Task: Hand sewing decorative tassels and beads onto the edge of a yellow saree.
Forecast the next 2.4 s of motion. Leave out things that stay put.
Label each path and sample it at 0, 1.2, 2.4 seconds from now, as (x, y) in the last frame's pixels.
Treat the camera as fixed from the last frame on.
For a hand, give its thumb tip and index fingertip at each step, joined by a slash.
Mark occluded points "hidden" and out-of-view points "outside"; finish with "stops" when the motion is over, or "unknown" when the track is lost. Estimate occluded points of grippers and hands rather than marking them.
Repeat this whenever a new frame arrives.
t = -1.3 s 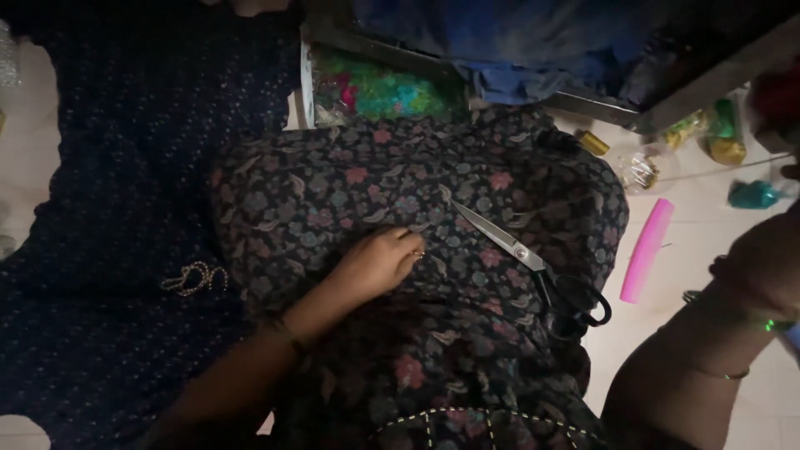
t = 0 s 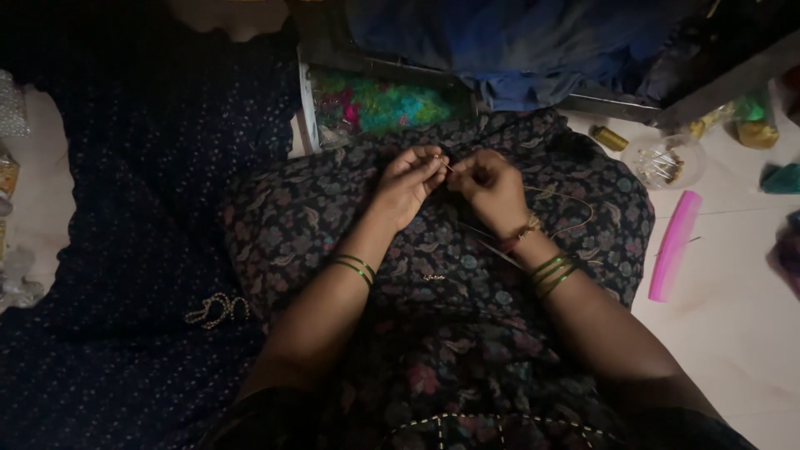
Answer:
right hand: (459, 177)/(458, 172) (476, 166)/(477, 160) (461, 176)/(464, 169)

